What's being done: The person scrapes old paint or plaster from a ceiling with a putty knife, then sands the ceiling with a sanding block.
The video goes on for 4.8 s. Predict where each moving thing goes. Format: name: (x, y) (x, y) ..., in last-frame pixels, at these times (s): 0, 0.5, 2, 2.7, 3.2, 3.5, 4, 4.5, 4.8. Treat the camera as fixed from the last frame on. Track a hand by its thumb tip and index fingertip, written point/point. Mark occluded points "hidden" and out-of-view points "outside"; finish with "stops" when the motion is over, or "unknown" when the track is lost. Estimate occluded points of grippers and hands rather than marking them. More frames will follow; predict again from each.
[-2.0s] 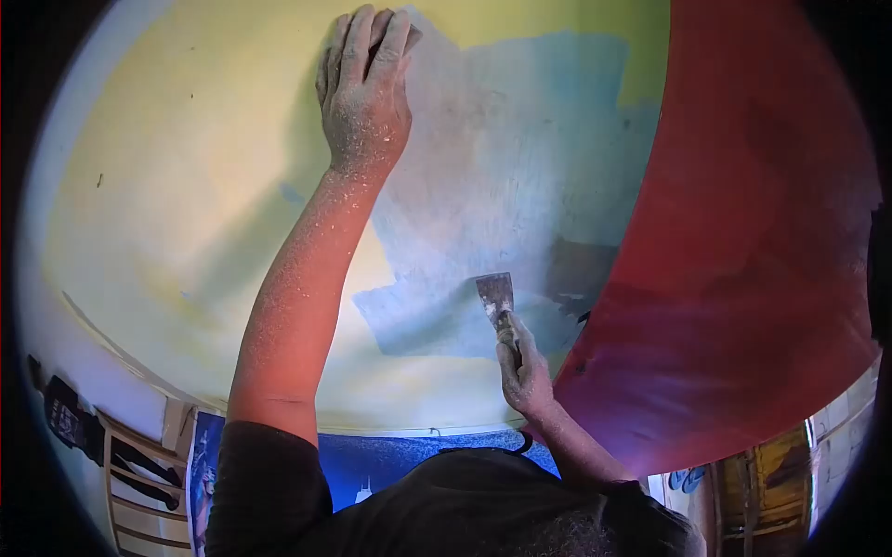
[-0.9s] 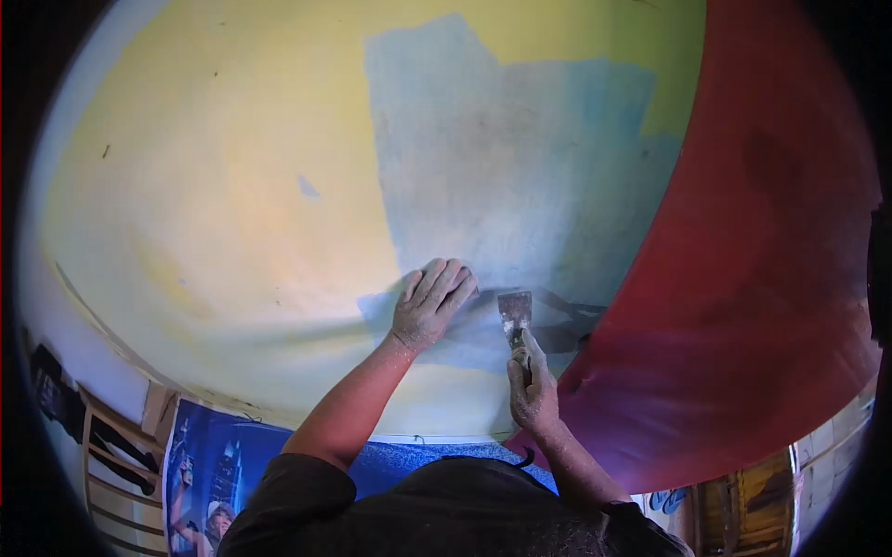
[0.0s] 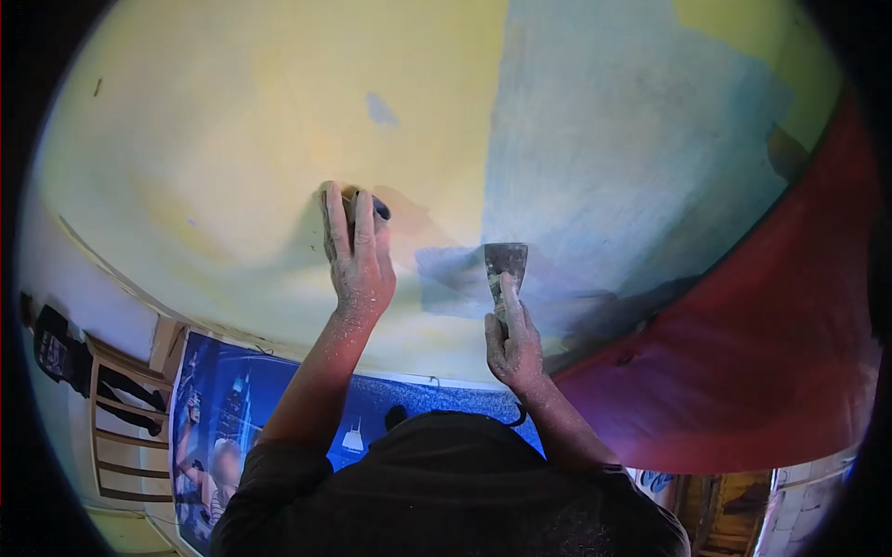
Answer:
dark folded sandpaper block: (362, 207) (401, 204) hidden (412, 230) (411, 234) (412, 239) (412, 243) (412, 248) hidden
left hand: (387, 227)/(363, 190) (451, 254)/(401, 184) unknown
right hand: (492, 320)/(507, 279) (502, 296)/(515, 266) (496, 311)/(511, 281) (497, 314)/(513, 283) stops

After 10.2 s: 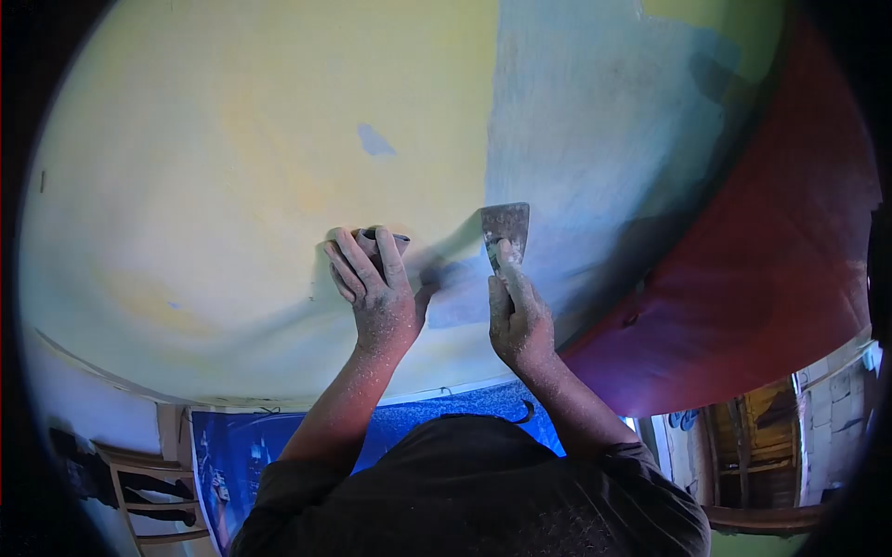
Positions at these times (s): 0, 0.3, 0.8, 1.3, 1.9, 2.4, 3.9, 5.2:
metal putty knife: (506, 246) (505, 252) (507, 255) (504, 262) (504, 260) (505, 256) (508, 243) (500, 286)
right hand: (497, 289)/(503, 256) (497, 293)/(502, 258) (495, 290)/(504, 252) (495, 296)/(502, 265) (495, 296)/(502, 265) (493, 292)/(503, 253) (495, 283)/(507, 240) (493, 314)/(499, 285)

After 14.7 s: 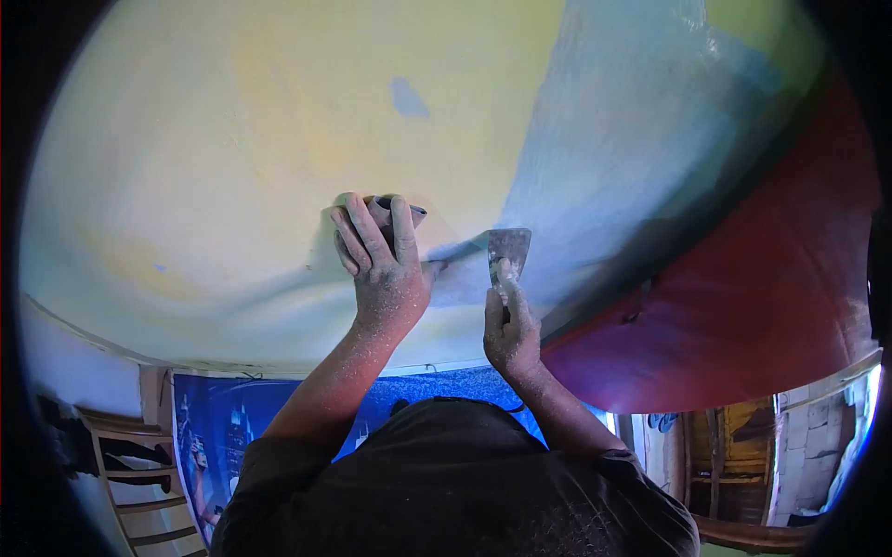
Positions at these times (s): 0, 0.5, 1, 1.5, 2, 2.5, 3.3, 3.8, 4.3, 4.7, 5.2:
metal putty knife: (506, 266) (511, 258) (511, 260) (517, 249) (515, 254) (515, 252) (510, 257) (511, 258) (515, 250) (519, 244) (526, 263)
right hand: (492, 295)/(505, 263) (496, 292)/(506, 263) (495, 285)/(510, 251) (499, 282)/(512, 250) (501, 285)/(509, 257) (498, 281)/(512, 245) (495, 287)/(507, 252) (495, 284)/(508, 249) (497, 280)/(509, 245) (501, 273)/(513, 238) (512, 292)/(523, 259)

